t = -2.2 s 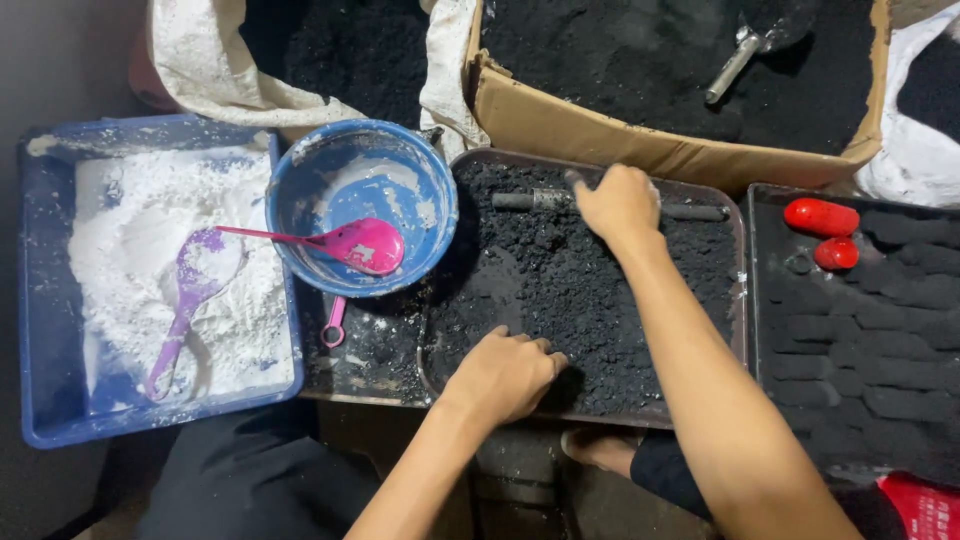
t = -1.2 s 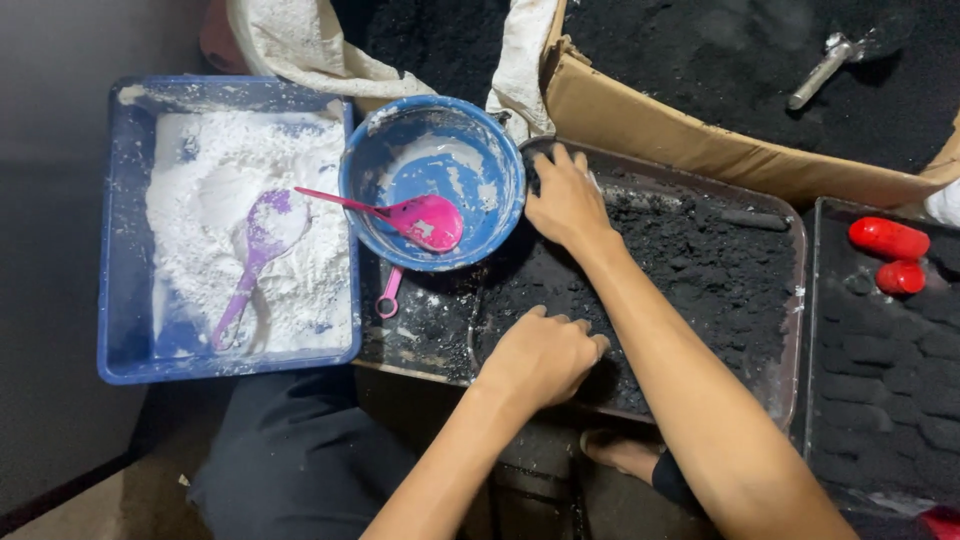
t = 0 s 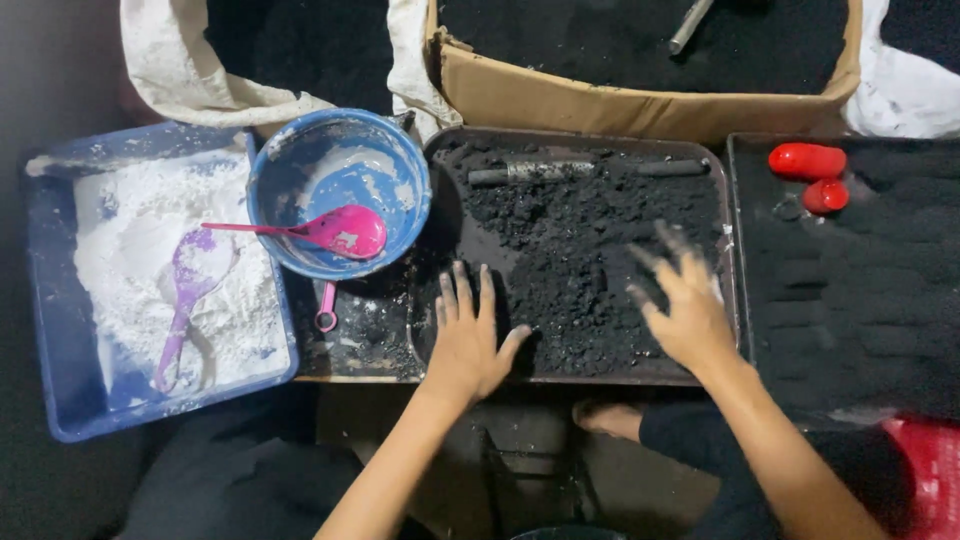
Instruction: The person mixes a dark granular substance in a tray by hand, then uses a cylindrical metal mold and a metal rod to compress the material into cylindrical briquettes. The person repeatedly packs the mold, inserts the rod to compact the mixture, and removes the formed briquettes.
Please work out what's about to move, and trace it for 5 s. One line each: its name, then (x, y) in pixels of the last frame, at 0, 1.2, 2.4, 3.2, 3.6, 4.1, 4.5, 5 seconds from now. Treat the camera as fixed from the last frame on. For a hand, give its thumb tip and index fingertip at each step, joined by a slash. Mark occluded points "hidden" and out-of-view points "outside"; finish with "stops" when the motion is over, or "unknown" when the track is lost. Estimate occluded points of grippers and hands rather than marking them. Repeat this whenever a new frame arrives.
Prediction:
left hand: (530, 329)/(482, 269) (578, 282)/(528, 234) (550, 306)/(591, 277) (539, 303)/(557, 290) (552, 303)/(570, 290) (530, 301)/(550, 284) (534, 297)/(567, 278) (530, 296)/(569, 271)
right hand: (630, 298)/(640, 257) (544, 251)/(563, 240) (582, 252)/(584, 228) (592, 312)/(563, 271) (572, 294)/(557, 263) (585, 254)/(578, 235) (653, 259)/(651, 235) (650, 270)/(641, 252)

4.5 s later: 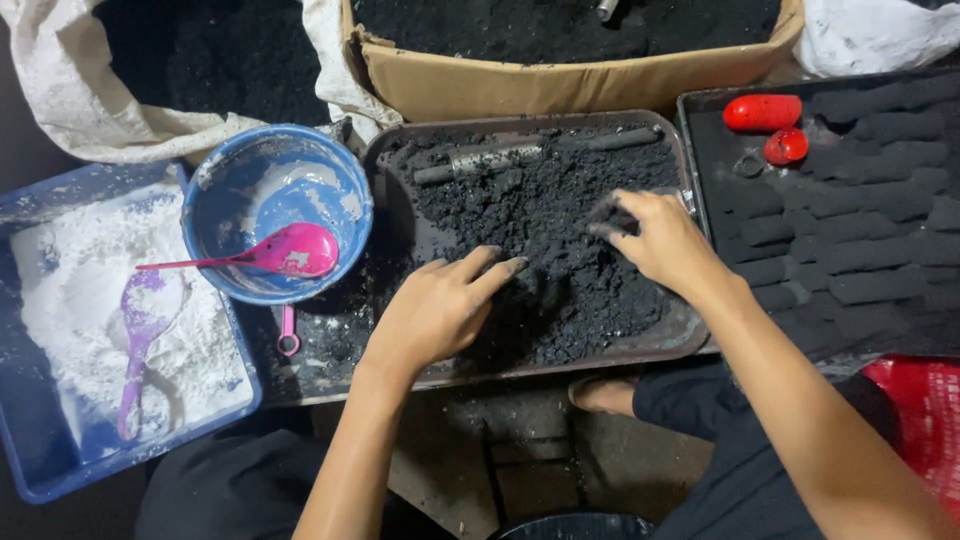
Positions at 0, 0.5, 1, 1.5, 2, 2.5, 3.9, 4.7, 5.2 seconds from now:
left hand: (482, 295)/(513, 271) (478, 294)/(513, 264) (473, 304)/(507, 278) (454, 340)/(502, 295) (461, 335)/(487, 299) (450, 363)/(478, 320) (493, 319)/(469, 308) (515, 321)/(496, 323) (477, 362)/(495, 348)
right hand: (604, 238)/(600, 213) (605, 249)/(595, 230) (542, 242)/(551, 228) (544, 209)/(552, 220) (548, 214)/(561, 188) (537, 238)/(533, 232) (491, 281)/(481, 271) (479, 274)/(472, 240) (485, 266)/(474, 268)

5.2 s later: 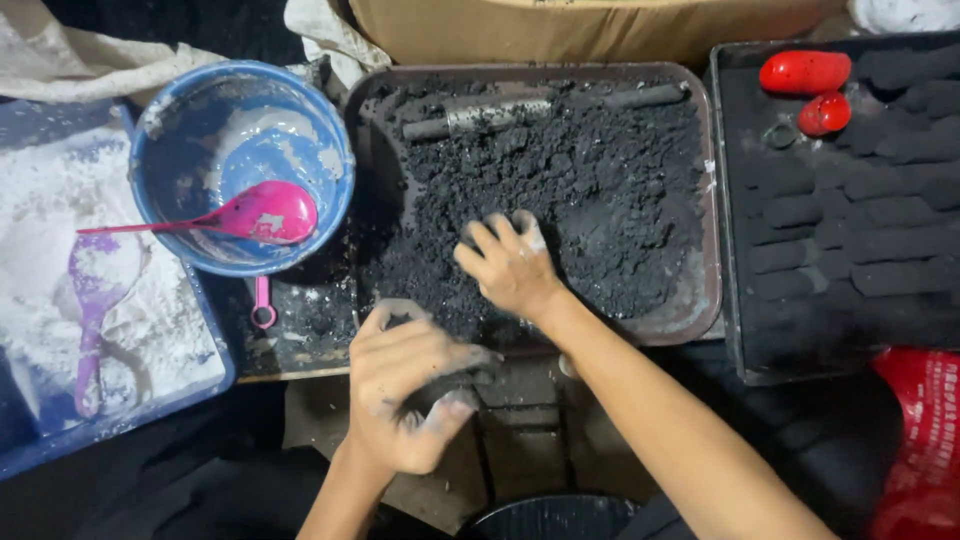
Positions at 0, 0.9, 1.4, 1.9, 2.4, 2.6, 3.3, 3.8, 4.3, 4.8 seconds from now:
left hand: (468, 399)/(490, 364) (454, 361)/(480, 271) (518, 339)/(503, 232) (510, 351)/(502, 243) (535, 337)/(520, 242) (525, 304)/(519, 226) (535, 274)/(449, 191) (536, 247)/(507, 200) (504, 236)/(469, 177) (502, 244)/(483, 184)
right hand: (481, 246)/(469, 248) (631, 341)/(642, 238) (541, 313)/(573, 231) (601, 342)/(585, 261) (549, 337)/(576, 253) (537, 321)/(573, 239) (592, 195)/(647, 162) (523, 242)/(564, 180) (490, 278)/(527, 186) (510, 222)/(515, 175)

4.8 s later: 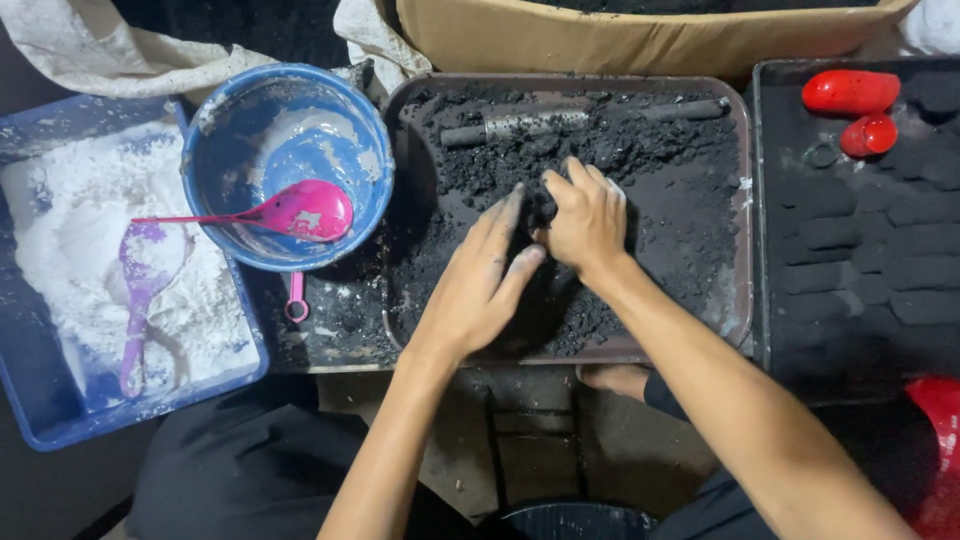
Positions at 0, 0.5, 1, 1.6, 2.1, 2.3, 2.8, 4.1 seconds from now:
left hand: (541, 250)/(523, 189) (551, 281)/(549, 222) (532, 282)/(530, 230) (516, 312)/(526, 282) (478, 317)/(487, 276) (487, 331)/(499, 293) (493, 340)/(505, 299) (544, 301)/(506, 273)
right hand: (539, 224)/(548, 179) (558, 242)/(545, 181) (572, 245)/(578, 242) (527, 233)/(535, 217) (517, 223)/(527, 219) (516, 205)/(528, 206) (537, 180)/(550, 171) (539, 296)/(551, 206)

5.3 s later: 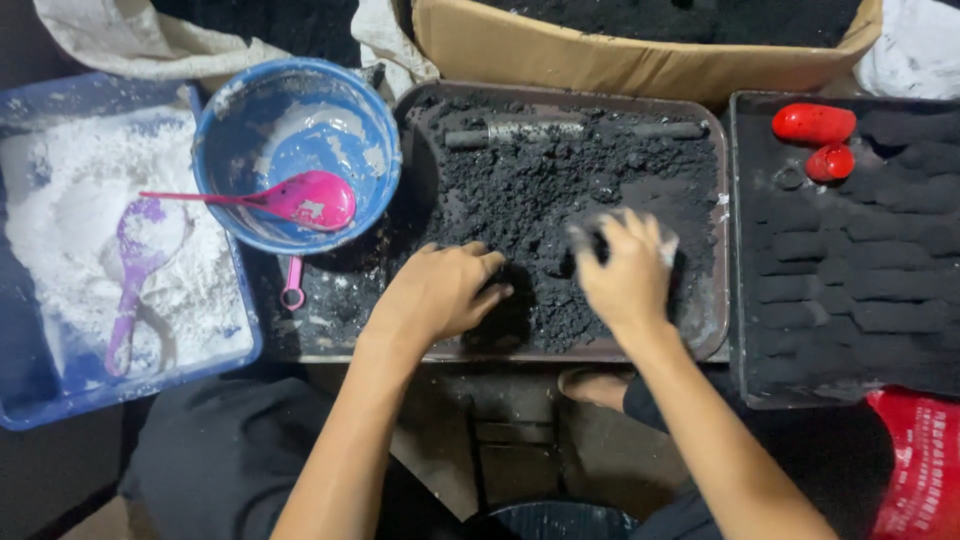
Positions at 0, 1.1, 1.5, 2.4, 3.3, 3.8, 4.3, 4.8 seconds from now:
left hand: (500, 295)/(500, 262) (483, 302)/(487, 273) (480, 319)/(485, 290) (485, 324)/(493, 298) (518, 309)/(524, 289) (503, 312)/(508, 288) (501, 330)/(507, 301) (497, 334)/(505, 306)
right hand: (573, 237)/(582, 232) (510, 246)/(536, 236) (515, 197)/(544, 197) (529, 215)/(537, 214) (535, 185)/(553, 199) (540, 225)/(552, 219) (525, 247)/(540, 254) (536, 190)/(552, 194)

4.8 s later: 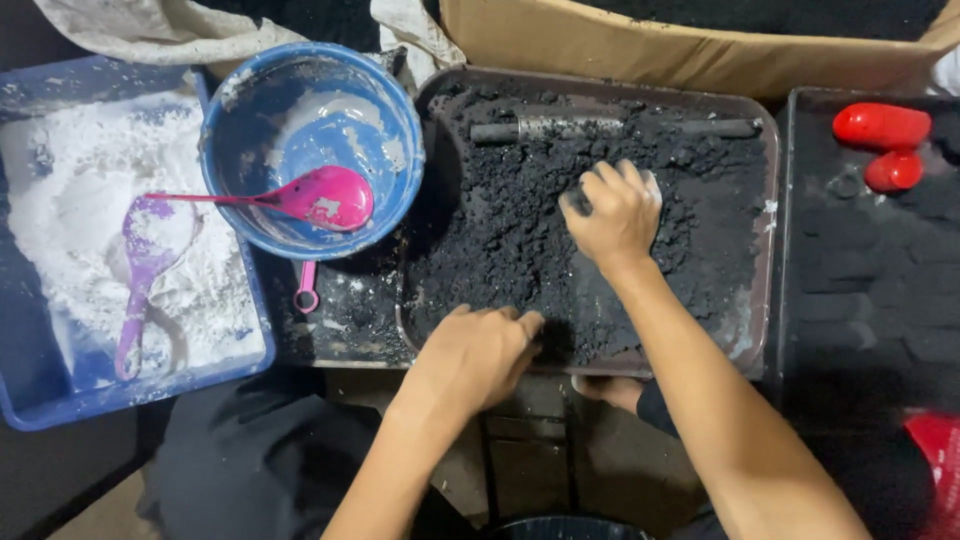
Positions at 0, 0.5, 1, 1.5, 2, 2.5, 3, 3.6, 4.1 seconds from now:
long dark metal rod: (621, 129) (621, 129) (621, 129) (634, 137) (656, 146) (745, 198) (889, 211) (688, 172) (634, 176)
silver cylindrical metal mold: (570, 131) (570, 131) (570, 131) (574, 133) (581, 131) (574, 232) (510, 231) (544, 260) (539, 258)
left hand: (524, 354)/(532, 320) (512, 332)/(521, 298) (502, 323)/(512, 287) (603, 370)/(610, 299) (591, 355)/(600, 301) (560, 264)/(574, 202) (494, 244)/(513, 218) (521, 277)/(551, 250) (514, 277)/(543, 244)
right hand: (568, 191)/(585, 197) (626, 147)/(626, 124) (637, 158)/(637, 108) (625, 154)/(631, 105) (651, 156)/(637, 118) (679, 229)/(671, 188) (864, 230)/(859, 169) (670, 185)/(671, 136) (571, 286)/(551, 226)

